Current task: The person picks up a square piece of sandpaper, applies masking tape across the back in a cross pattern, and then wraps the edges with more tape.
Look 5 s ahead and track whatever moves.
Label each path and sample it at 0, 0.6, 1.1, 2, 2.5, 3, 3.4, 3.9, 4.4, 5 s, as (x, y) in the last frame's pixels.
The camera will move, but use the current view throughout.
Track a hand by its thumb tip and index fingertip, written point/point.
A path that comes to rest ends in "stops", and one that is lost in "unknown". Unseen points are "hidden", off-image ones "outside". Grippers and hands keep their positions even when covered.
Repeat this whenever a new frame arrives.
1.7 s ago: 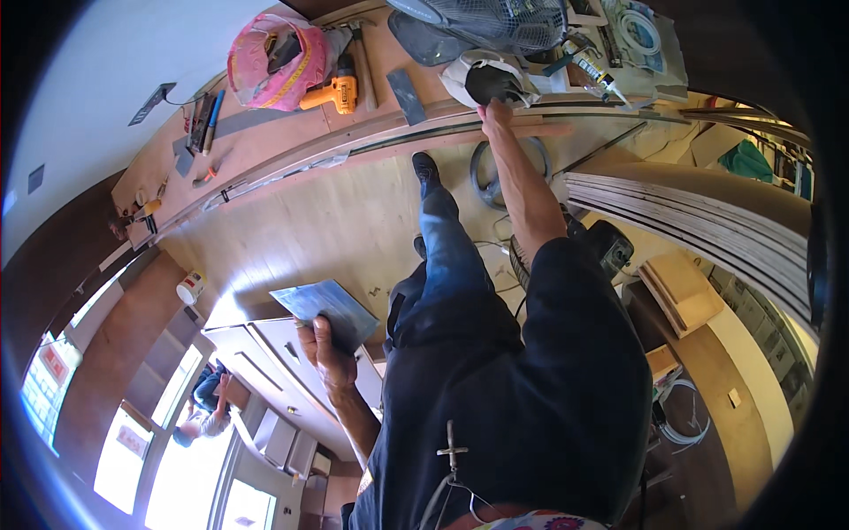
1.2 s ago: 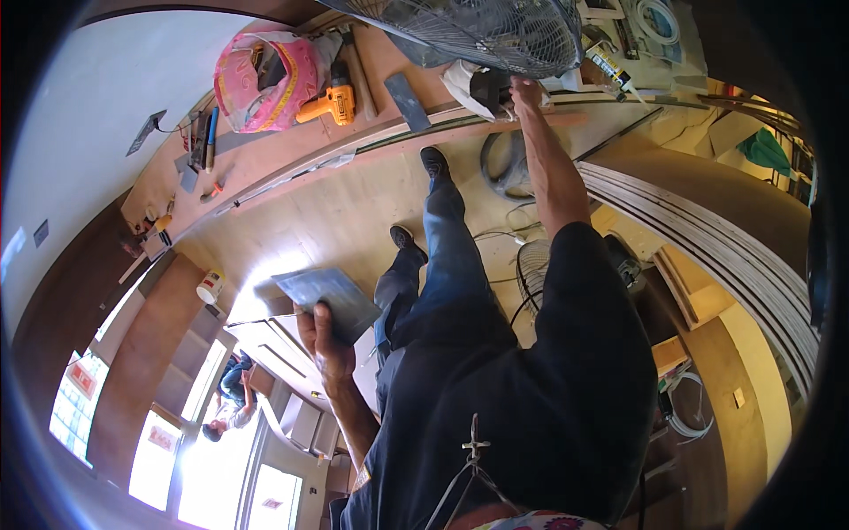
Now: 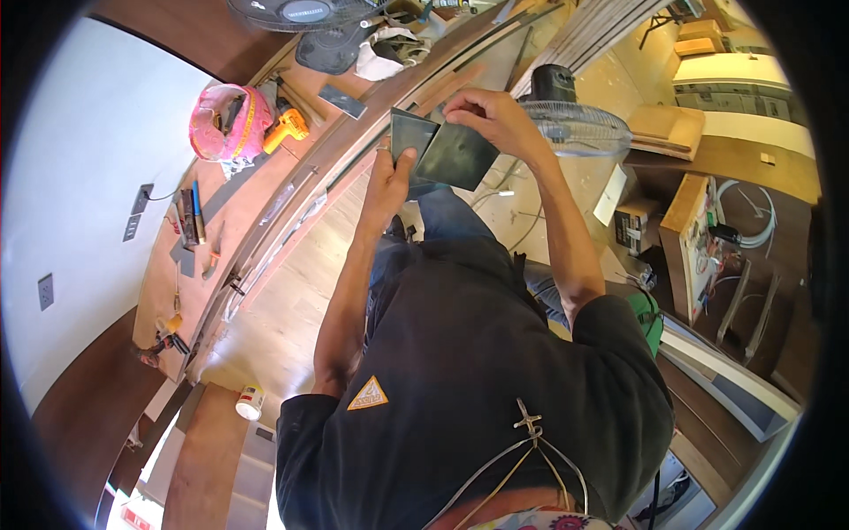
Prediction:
dark gray square sheet: (411, 143) (491, 197) (614, 211) (684, 216) (693, 186) (708, 169) (708, 138) (707, 111) (715, 72) (718, 52)
greenish gray square sheet: (456, 155) (502, 195) (620, 214) (685, 219) (695, 188) (710, 171) (709, 139) (709, 112) (716, 72) (720, 52)
left hand: (413, 149)/(412, 140) (485, 192)/(485, 175) (617, 206)/(613, 191) (684, 208)/(680, 204) (700, 183)/(694, 179) (708, 166)/(703, 164) (709, 133)/(702, 128) (703, 106)/(698, 104) (715, 67)/(712, 67) (719, 50)/(716, 49)
right hand: (453, 116)/(451, 112) (542, 190)/(539, 174) (629, 220)/(633, 204) (678, 231)/(693, 226) (696, 196)/(688, 196) (706, 179)/(719, 173) (707, 152)/(714, 133) (712, 120)/(712, 105) (719, 75)/(714, 72) (721, 53)/(717, 51)

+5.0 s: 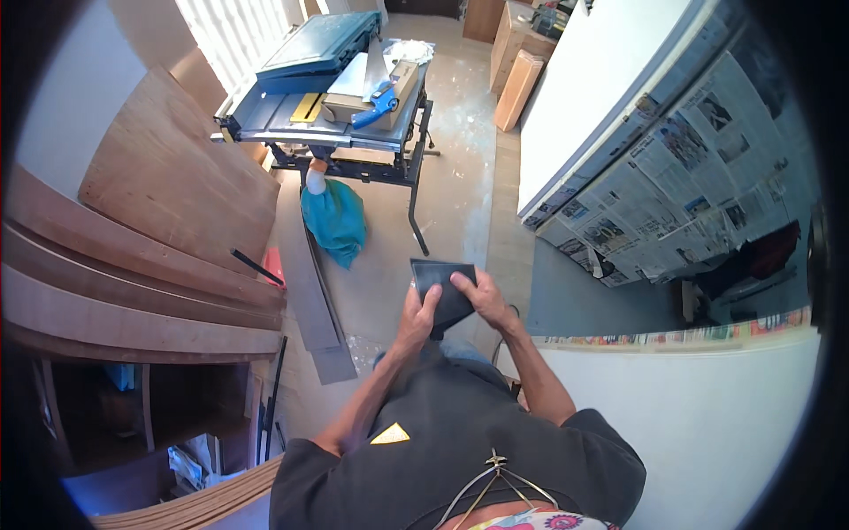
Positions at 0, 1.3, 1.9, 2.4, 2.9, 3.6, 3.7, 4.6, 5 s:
dark gray square sheet: (442, 293) (520, 24) (473, 0) outside outside outside outside outside outside
greenish gray square sheet: (444, 291) (520, 23) (473, 0) outside outside outside outside outside outside
roll of masking tape: hidden (526, 19) (526, 19) (526, 19) (526, 19) (526, 19) (526, 19) (555, 11) (552, 1)
left hand: (436, 287)/(438, 276) (513, 22)/(519, 30) outside/(474, 0) outside outside outside outside outside/(546, 3) outside/(544, 0)
right hand: (456, 275)/(448, 274) (525, 18)/(525, 13) outside outside outside outside (516, 12)/(517, 15) (547, 9)/(548, 11) (541, 3)/(544, 4)

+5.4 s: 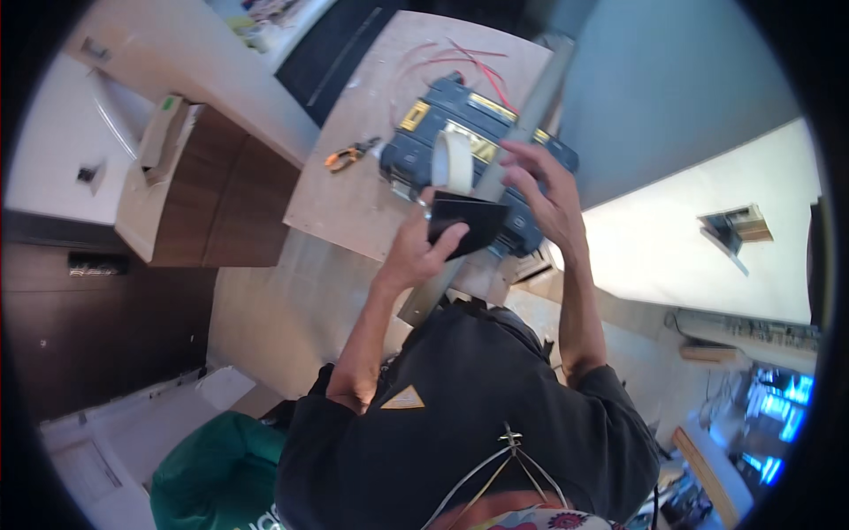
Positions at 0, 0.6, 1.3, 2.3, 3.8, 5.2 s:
dark gray square sheet: (466, 224) (498, 224) (492, 230) (482, 320) (691, 414) (739, 394)
greenish gray square sheet: (466, 225) (498, 225) (492, 232) (482, 320) (691, 414) (739, 394)
roll of masking tape: (451, 163) (490, 170) (481, 182) (523, 292) (702, 413) (743, 388)
left hand: (463, 229)/(460, 197) (489, 232)/(492, 203) (485, 233)/(478, 198) (491, 319)/(487, 306) (693, 414)/(694, 410) (740, 395)/(738, 392)
right hand: (513, 170)/(507, 144) (522, 164)/(512, 141) (506, 164)/(505, 155) (540, 293)/(544, 276) (686, 435)/(684, 432) (737, 396)/(736, 392)

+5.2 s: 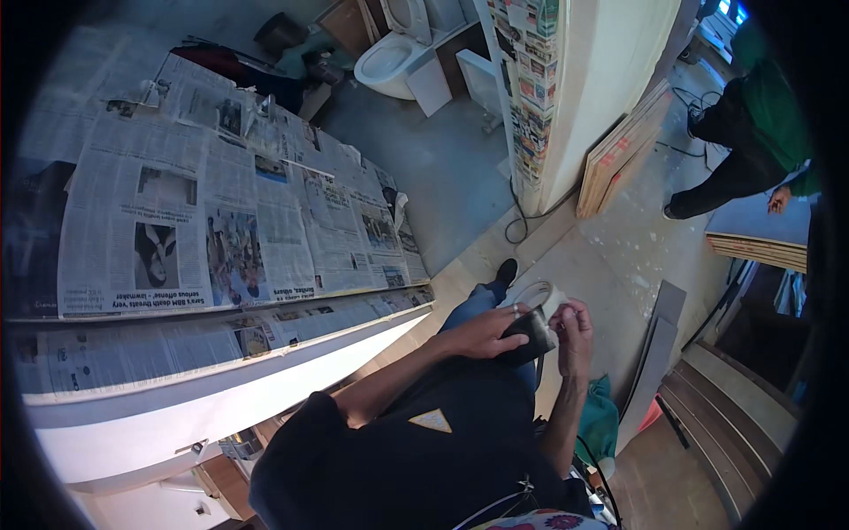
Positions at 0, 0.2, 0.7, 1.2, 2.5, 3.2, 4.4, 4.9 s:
dark gray square sheet: (527, 338) (550, 322) (568, 256) (603, 244) (694, 326) (759, 293) (783, 225) (806, 205)
greenish gray square sheet: (527, 338) (550, 322) (568, 256) (603, 244) (694, 326) (759, 293) (783, 226) (806, 205)
roll of masking tape: (539, 303) (569, 289) (585, 225) (621, 216) (720, 314) (772, 289) (792, 226) hidden
left hand: (525, 343)/(533, 323) (549, 328)/(559, 313) (570, 256)/(579, 237) (604, 243)/(608, 237) (699, 324)/(695, 322) (763, 291)/(760, 289) (787, 222)/(782, 219) (805, 202)/(802, 200)
right hand: (566, 311)/(565, 297) (589, 299)/(589, 293) (605, 229)/(606, 231) (637, 221)/(653, 213) (722, 313)/(723, 309) (774, 301)/(771, 300) (791, 229)/(791, 223) unknown

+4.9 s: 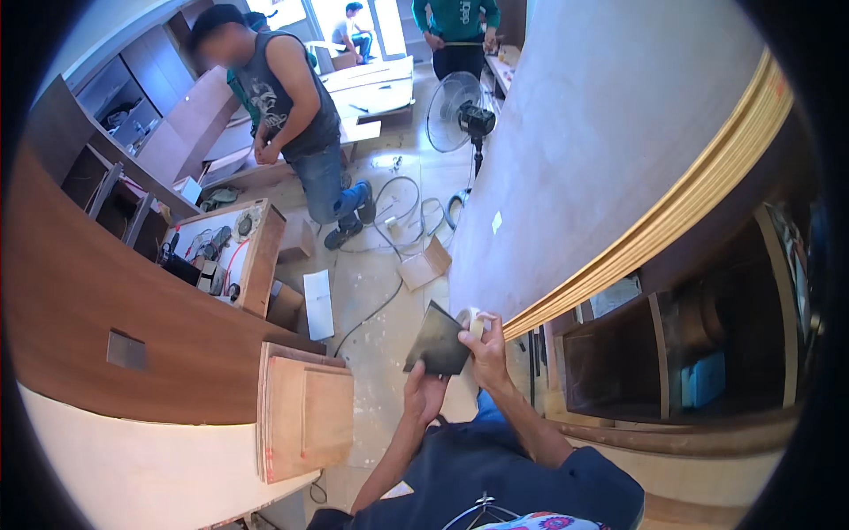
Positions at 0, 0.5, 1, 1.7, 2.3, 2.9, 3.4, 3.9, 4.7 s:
dark gray square sheet: (438, 343) (451, 292) (397, 271) (407, 269) (452, 282) (470, 280) (469, 280) (423, 278) (400, 290)
greenish gray square sheet: (438, 343) (451, 292) (397, 271) (407, 270) (452, 283) (470, 281) (470, 281) (424, 279) (401, 291)
roll of masking tape: (471, 326) (486, 276) (482, 276) (434, 283) (486, 292) (498, 282) (500, 281) (446, 272) (438, 314)
left hand: (418, 363)/(429, 343) (446, 298)/(436, 289) (394, 272)/(392, 268) (408, 275)/(404, 271) (459, 280)/(461, 269) (473, 282)/(474, 267) (471, 282)/(471, 270) (426, 279)/(416, 278) (400, 288)/(389, 291)
right hand: (463, 335)/(478, 315) (481, 283)/(490, 267) (482, 267)/(477, 267) (420, 252)/(417, 253) (474, 258)/(466, 250) (488, 257)/(482, 262) (483, 257)/(479, 261) (446, 249)/(445, 244) (436, 295)/(437, 289)

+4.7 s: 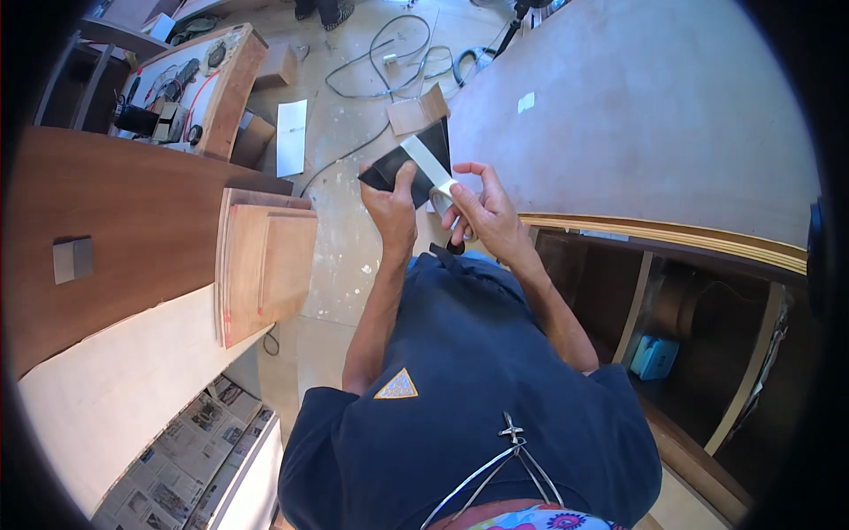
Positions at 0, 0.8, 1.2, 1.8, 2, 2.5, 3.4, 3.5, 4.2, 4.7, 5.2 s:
dark gray square sheet: (409, 163) (400, 170) (401, 168) (401, 155) (399, 151) (439, 198) (405, 221) (408, 221) (371, 182) (380, 146) (404, 131)
greenish gray square sheet: (410, 164) (402, 171) (402, 170) (401, 156) (401, 152) (442, 200) (407, 222) (410, 222) (374, 183) (381, 147) (407, 133)
roll of masking tape: (452, 208) (452, 224) (452, 223) (440, 214) (441, 210) (428, 191) (404, 157) (410, 144) (402, 162) (420, 187) (449, 197)
left hand: (409, 161)/(394, 161) (396, 168)/(372, 156) (387, 168)/(372, 160) (386, 145)/(378, 138) (379, 140)/(379, 134) (437, 181)/(436, 179) (408, 209)/(400, 214) (411, 210)/(401, 216) (376, 163)/(381, 169) (359, 133)/(368, 136) (378, 119)/(385, 120)
right hand: (457, 186)/(455, 174) (446, 205)/(451, 189) (443, 204)/(443, 192) (433, 200)/(427, 195) (436, 214)/(434, 172) (446, 170)/(431, 156) (404, 122)/(397, 111) (412, 108)/(402, 101) (420, 147)/(427, 110) (425, 170)/(428, 150) (443, 185)/(447, 165)

